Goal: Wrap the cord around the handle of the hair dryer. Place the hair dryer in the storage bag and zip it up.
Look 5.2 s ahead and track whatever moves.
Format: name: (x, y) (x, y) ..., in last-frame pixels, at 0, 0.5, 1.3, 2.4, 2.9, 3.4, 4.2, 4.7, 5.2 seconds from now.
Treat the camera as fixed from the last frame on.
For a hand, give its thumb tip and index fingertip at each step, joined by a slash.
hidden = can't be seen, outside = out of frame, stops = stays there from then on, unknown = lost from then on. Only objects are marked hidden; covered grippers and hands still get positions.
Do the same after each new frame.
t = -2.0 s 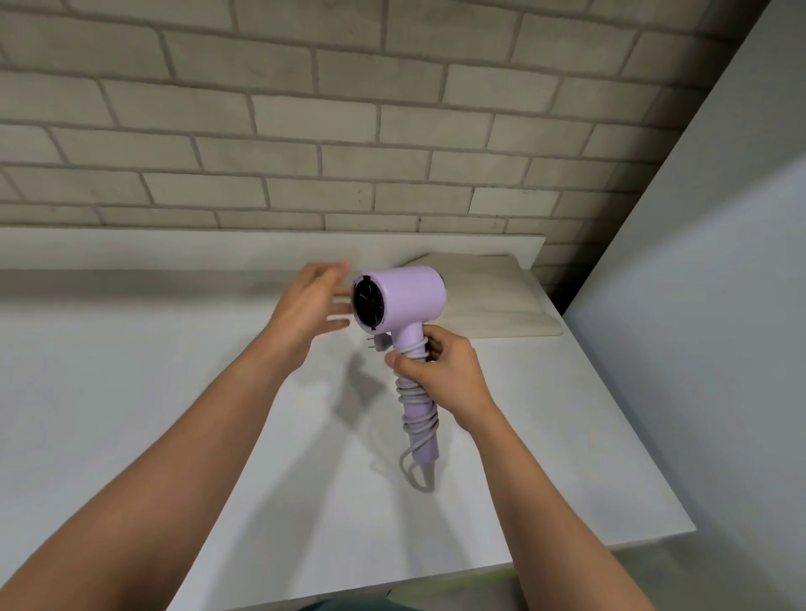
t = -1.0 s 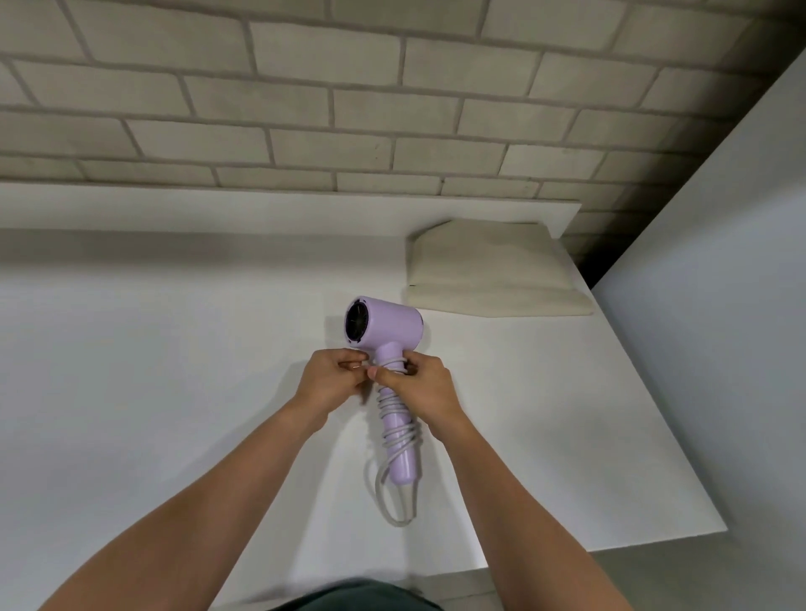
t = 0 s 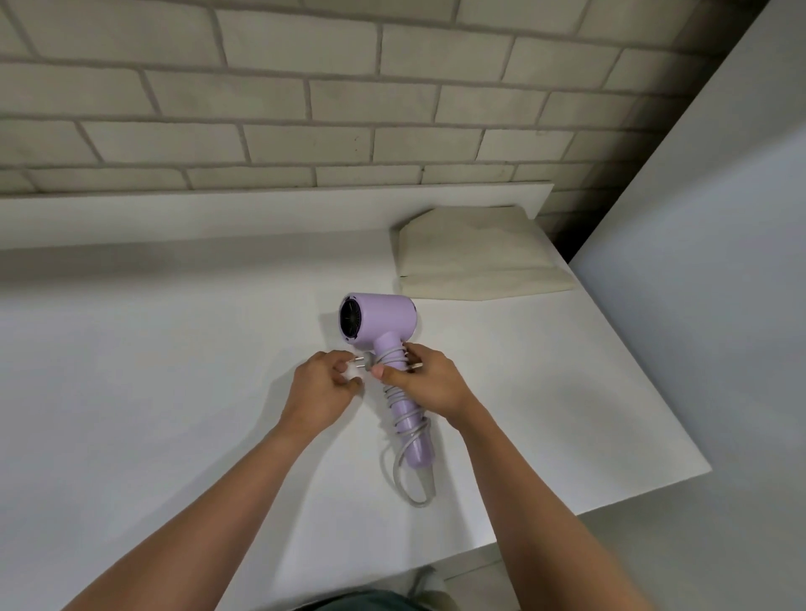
lilac hair dryer with cord: (390, 349) (434, 353) stops
beige zippered storage bag: (479, 254) (479, 254) (485, 254) (528, 336) (552, 340) (531, 335) (533, 330) (533, 331) (528, 338)
left hand: (356, 383)/(351, 361) (454, 294)/(454, 282) (421, 288)/(413, 276) (450, 370)/(445, 357) (464, 372)/(497, 362) (449, 363)/(454, 350) (451, 349)/(449, 350) (450, 345)/(450, 350) (464, 353)/(465, 357)
right hand: (375, 367)/(389, 361) (513, 299)/(516, 294) (566, 286)/(564, 283) (618, 381)/(602, 364) (472, 363)/(469, 361) (519, 364)/(520, 379) (612, 375)/(602, 384) (664, 384)/(657, 390) (564, 393)/(566, 363)

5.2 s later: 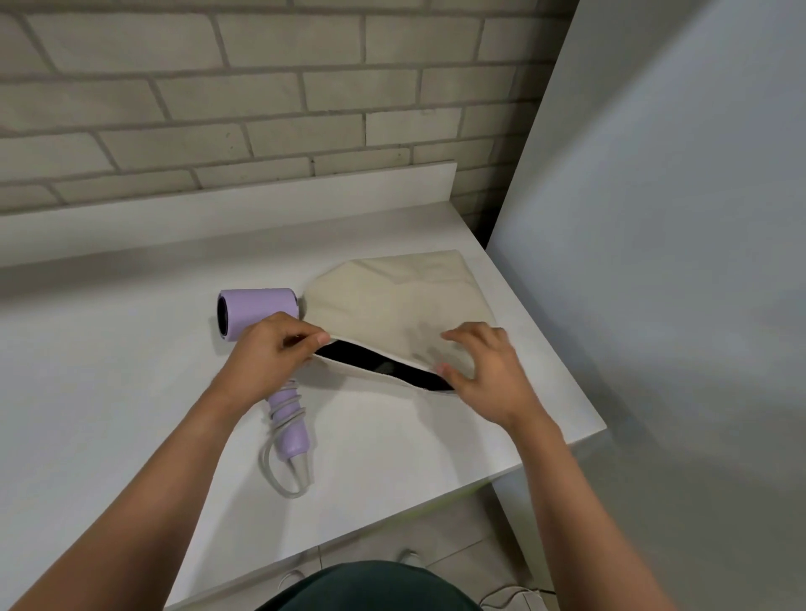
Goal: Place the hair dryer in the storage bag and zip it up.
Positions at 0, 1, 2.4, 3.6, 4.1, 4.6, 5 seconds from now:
lilac hair dryer with cord: (261, 311) (261, 311) (261, 311) (224, 343) (232, 380) (305, 360) (377, 335)
beige zippered storage bag: (398, 315) (399, 330) (391, 322) (375, 307) (382, 307) (377, 306) (371, 305)
left hand: (324, 337)/(328, 341) (320, 363)/(328, 344) (314, 330)/(327, 307) (301, 281)/(317, 258) (288, 296)/(309, 271) (293, 307)/(305, 274) (296, 342)/(308, 307)
right hand: (439, 367)/(442, 336) (460, 365)/(440, 339) (472, 350)/(445, 331) (250, 352)/(264, 368) (300, 391)/(316, 418) (355, 351)/(344, 381) (401, 310)/(395, 325)

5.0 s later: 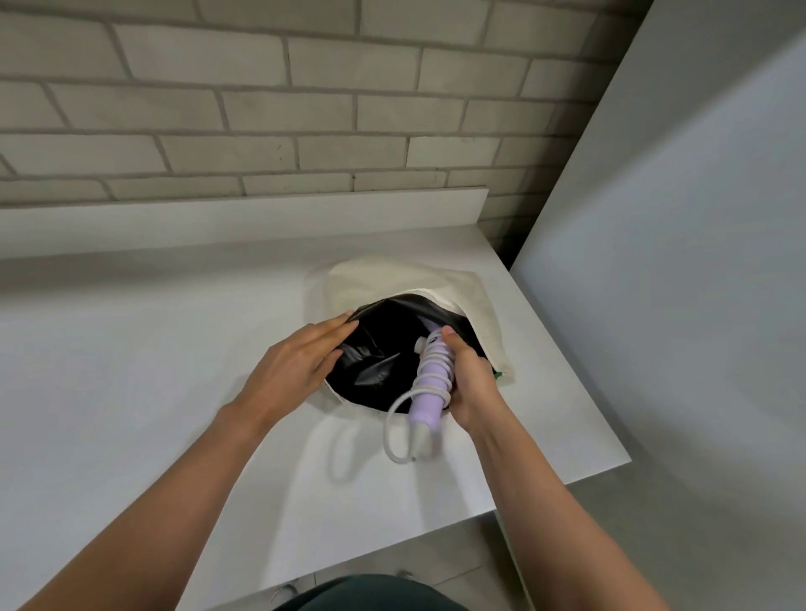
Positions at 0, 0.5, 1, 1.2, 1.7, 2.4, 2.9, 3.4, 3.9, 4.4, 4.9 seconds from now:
lilac hair dryer with cord: (436, 355) (428, 352) (425, 348) (421, 346) (417, 348) hidden hidden hidden hidden hidden hidden
beige zippered storage bag: (413, 322) (415, 329) (408, 332) (402, 334) (403, 334) (394, 334) (393, 329) (391, 336) (393, 330) (391, 344) (388, 344)
left hand: (337, 353)/(353, 320) (329, 398)/(353, 359) (327, 412)/(350, 367) (338, 425)/(362, 378) (316, 399)/(333, 350) (308, 400)/(327, 348) (298, 388)/(321, 340) (302, 385)/(308, 331) (282, 378)/(277, 374) (295, 420)/(276, 415) (504, 399)/(482, 403)
right hand: (440, 330)/(430, 343) (441, 326)/(437, 340) (431, 319)/(433, 331) (436, 321)/(441, 330) (409, 377)/(414, 358) (402, 350)/(397, 346) (423, 384)/(405, 370) (493, 380)/(482, 366) (521, 380)/(510, 367) (511, 401)/(501, 384) (506, 384)/(494, 372)

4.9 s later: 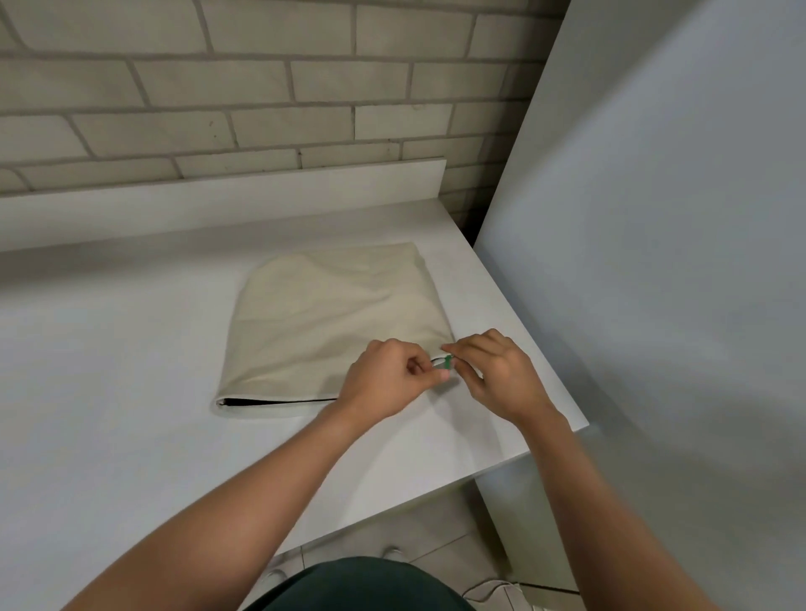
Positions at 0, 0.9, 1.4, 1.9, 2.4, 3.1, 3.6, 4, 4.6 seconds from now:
beige zippered storage bag: (335, 325) (343, 323) (337, 323) (348, 323) (339, 321) (342, 331) (336, 319) (340, 322) (352, 325)
left hand: (452, 373)/(433, 379) (418, 359)/(420, 365) (420, 370)/(423, 379) (374, 378)/(379, 385) (321, 379)/(326, 386) (203, 397)/(205, 401) (185, 378)/(182, 390) (205, 352)/(206, 360) (299, 365)/(269, 305)
right hand: (460, 357)/(449, 347) (469, 356)/(462, 344) (445, 374)/(435, 355) (463, 358)/(457, 353) (383, 384)/(383, 345) (363, 389)/(364, 386) (456, 377)/(437, 364) (443, 336)/(446, 322) (426, 328)/(446, 292)

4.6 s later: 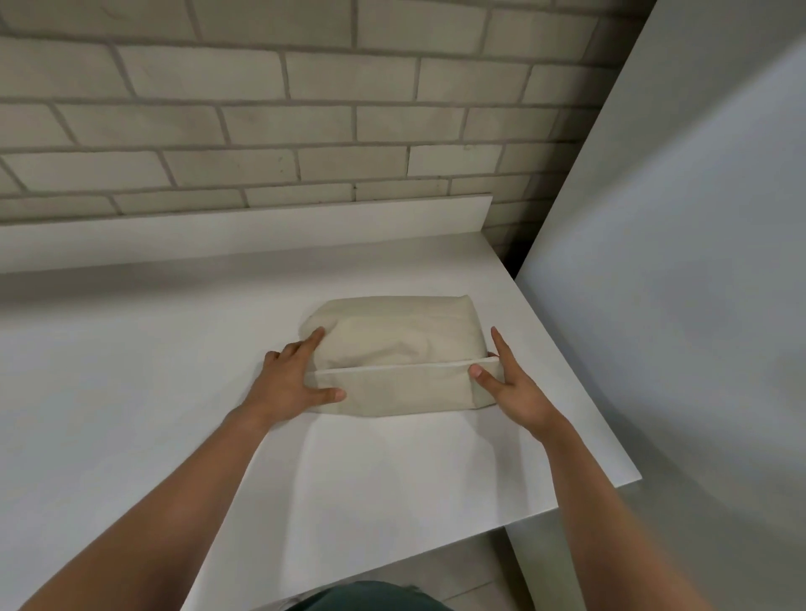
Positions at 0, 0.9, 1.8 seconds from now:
beige zippered storage bag: (398, 355) (417, 322) (412, 260)
left hand: (345, 392)/(319, 330) (363, 331)/(353, 310) (369, 274)/(353, 262)
right hand: (472, 363)/(492, 328) (480, 341)/(497, 311) (465, 258)/(471, 240)

